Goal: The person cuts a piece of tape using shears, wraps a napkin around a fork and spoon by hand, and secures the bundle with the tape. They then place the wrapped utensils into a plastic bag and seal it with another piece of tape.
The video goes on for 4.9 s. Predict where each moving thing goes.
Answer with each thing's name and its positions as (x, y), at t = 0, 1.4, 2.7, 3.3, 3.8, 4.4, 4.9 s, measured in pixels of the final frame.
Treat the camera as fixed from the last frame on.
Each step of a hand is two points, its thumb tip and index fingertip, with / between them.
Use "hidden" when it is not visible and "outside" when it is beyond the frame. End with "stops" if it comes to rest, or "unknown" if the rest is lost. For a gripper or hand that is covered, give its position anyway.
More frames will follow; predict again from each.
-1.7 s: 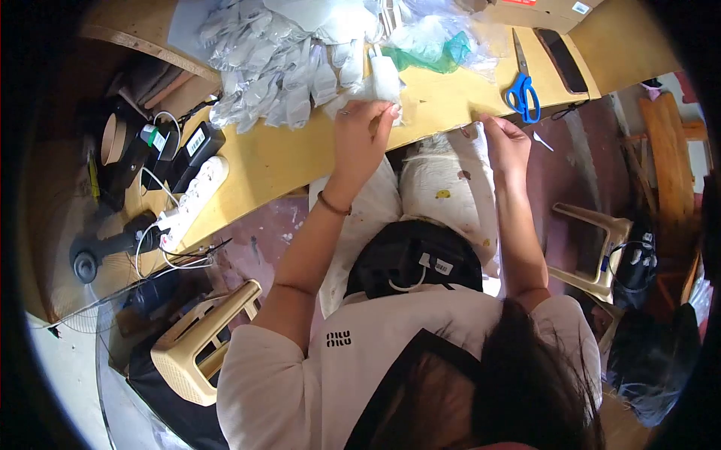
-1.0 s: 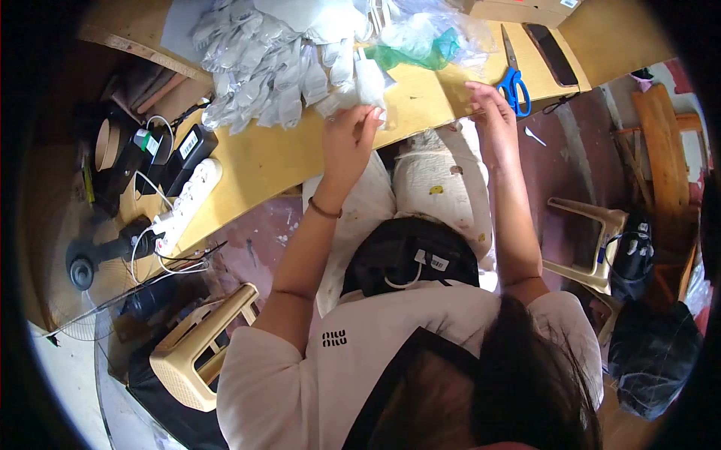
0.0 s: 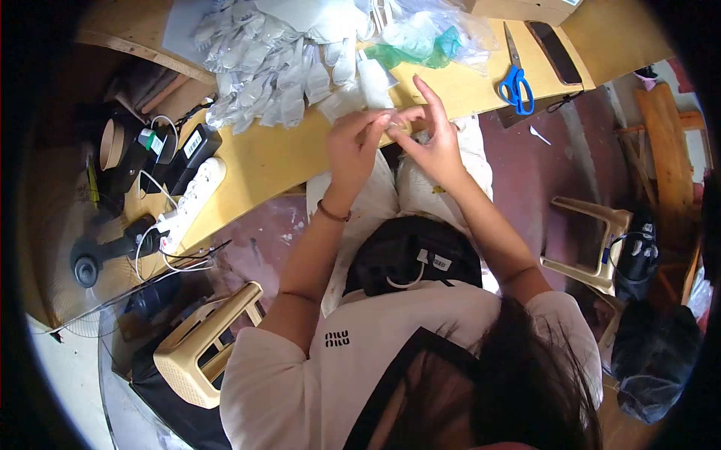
napkin-wrapped cutlery in clear plastic bag: (375, 87) (373, 98) (402, 109) (404, 109) (398, 114) (387, 116) (381, 117)
left hand: (386, 119)/(386, 115) (374, 122)/(358, 113) (377, 128)/(372, 108) (384, 121)/(372, 98) (380, 116)/(366, 94) (379, 126)/(370, 116) (378, 125)/(366, 114)
right hand: (394, 135)/(419, 80) (386, 121)/(411, 75) (419, 95)/(478, 73) (422, 98)/(484, 79) (444, 80)/(436, 76) (399, 106)/(406, 108) (392, 109)/(402, 106)

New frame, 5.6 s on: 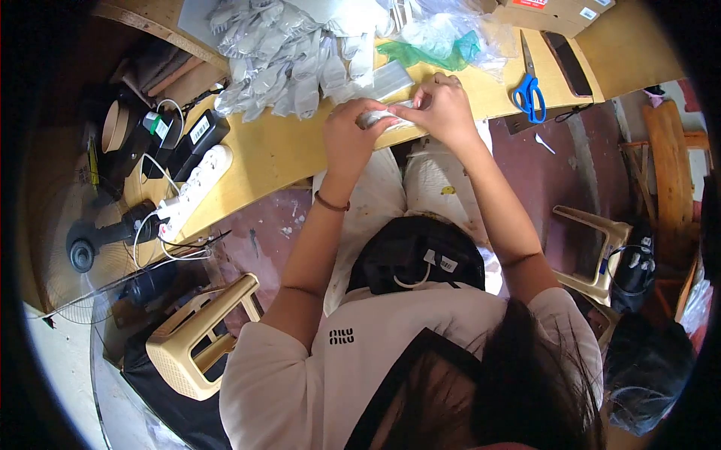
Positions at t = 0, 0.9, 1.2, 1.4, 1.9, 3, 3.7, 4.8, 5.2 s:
napkin-wrapped cutlery in clear plastic bag: (397, 114) (401, 112) (407, 113) (406, 110) (288, 38) hidden hidden hidden hidden
small roll of clear tape: (474, 127) (474, 127) (474, 127) (474, 127) (474, 127) (472, 131) (484, 150) (504, 143) (501, 145)
left hand: (395, 123)/(381, 110) (396, 122)/(379, 107) (395, 123)/(379, 107) (393, 122)/(380, 102) (286, 60)/(266, 55) (471, 186)/(478, 172) (481, 135)/(483, 135) (501, 131)/(500, 121) (497, 130)/(498, 122)
right hand: (396, 111)/(424, 108) (400, 113)/(438, 99) (429, 102)/(452, 97) (444, 99)/(452, 83) (502, 115)/(512, 104) (466, 137)/(472, 129) (523, 126)/(528, 123) (520, 124)/(515, 113) (502, 125)/(498, 108)

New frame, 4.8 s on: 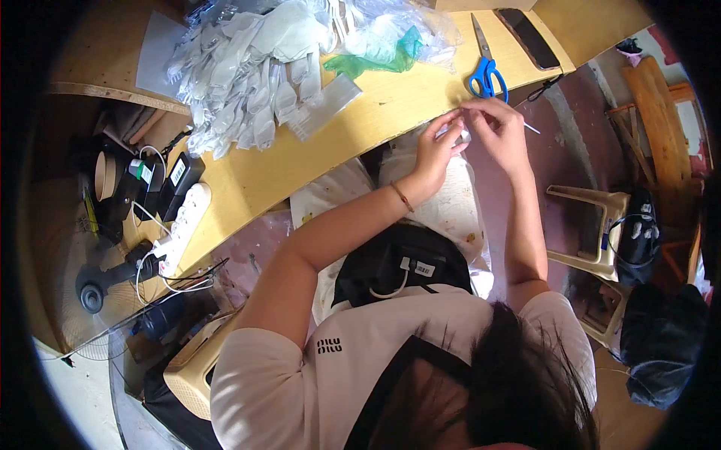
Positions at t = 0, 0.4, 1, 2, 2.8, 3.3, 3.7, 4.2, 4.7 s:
blue-handled scissors: (486, 67) (486, 67) (486, 67) (486, 67) (483, 64) (495, 75) (496, 151) (437, 117) (398, 107)
small roll of clear tape: (462, 136) (459, 139) (465, 147) (444, 164) (402, 151) (373, 134) (363, 155) (368, 169) (372, 172)
left hand: (459, 124)/(459, 113) (457, 123)/(458, 115) (467, 142)/(467, 126) (445, 154)/(453, 145) (403, 144)/(413, 116) (375, 141)/(378, 103) (365, 160)/(373, 119) (375, 179)/(366, 122) (381, 185)/(378, 125)
right hand: (476, 113)/(469, 102) (458, 117)/(452, 101) (471, 129)/(470, 112) (450, 118)/(446, 121) (480, 87)/(492, 79) (504, 107)/(508, 94) (527, 178)/(516, 155) (450, 171)/(441, 134) (383, 149)/(392, 125)

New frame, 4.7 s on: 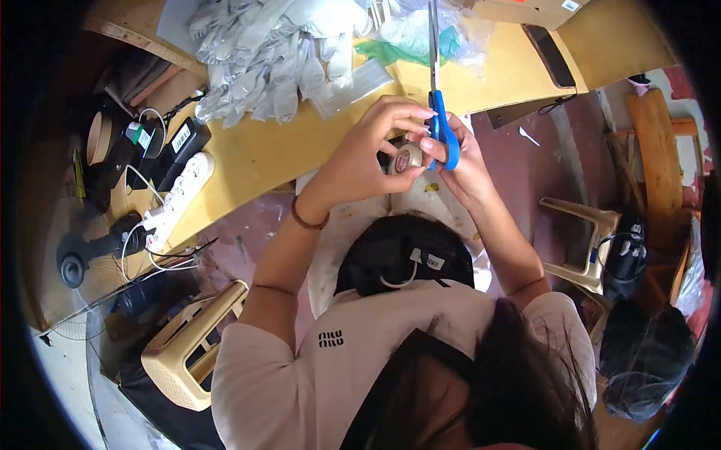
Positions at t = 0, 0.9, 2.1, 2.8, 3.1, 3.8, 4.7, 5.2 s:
blue-handled scissors: (436, 99) (459, 83) (502, 171) (492, 173) (498, 171) (507, 80) stops
small roll of clear tape: (407, 159) (414, 162) (396, 155) (397, 162) (397, 159) (405, 156) (423, 148) (428, 161)
left hand: (416, 172)/(426, 112) (427, 159)/(428, 136) (412, 162)/(423, 144) (416, 170)/(424, 149) (411, 167)/(418, 138) (419, 164)/(418, 112) (441, 163)/(436, 98) (456, 181)/(458, 121)
right hand: (421, 137)/(427, 116) (437, 126)/(457, 110) (530, 209)/(521, 178) (519, 208)/(515, 181) (524, 207)/(515, 173) (510, 97)/(519, 86) (466, 117)/(464, 103) (446, 155)/(443, 149)

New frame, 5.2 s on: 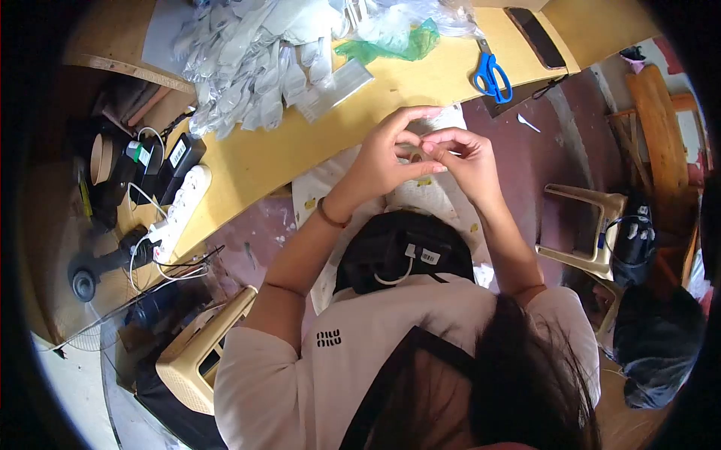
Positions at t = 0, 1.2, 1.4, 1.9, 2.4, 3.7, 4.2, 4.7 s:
small roll of clear tape: (416, 155) (466, 110) (466, 110) (466, 110) (466, 110) (466, 110) hidden hidden
left hand: (440, 173)/(436, 112) (470, 121)/(450, 82) (434, 124)/(418, 89) (368, 149)/(359, 129) (347, 198)/(351, 185) (298, 20)/(288, 8) (287, 21)/(281, 12) (284, 16)/(278, 11)
right hand: (429, 148)/(426, 141) (475, 85)/(489, 66) (443, 102)/(445, 90) (342, 126)/(337, 119) (234, 176)/(237, 172) (344, 28)/(349, 7) (354, 15)/outside (358, 16)/(367, 12)

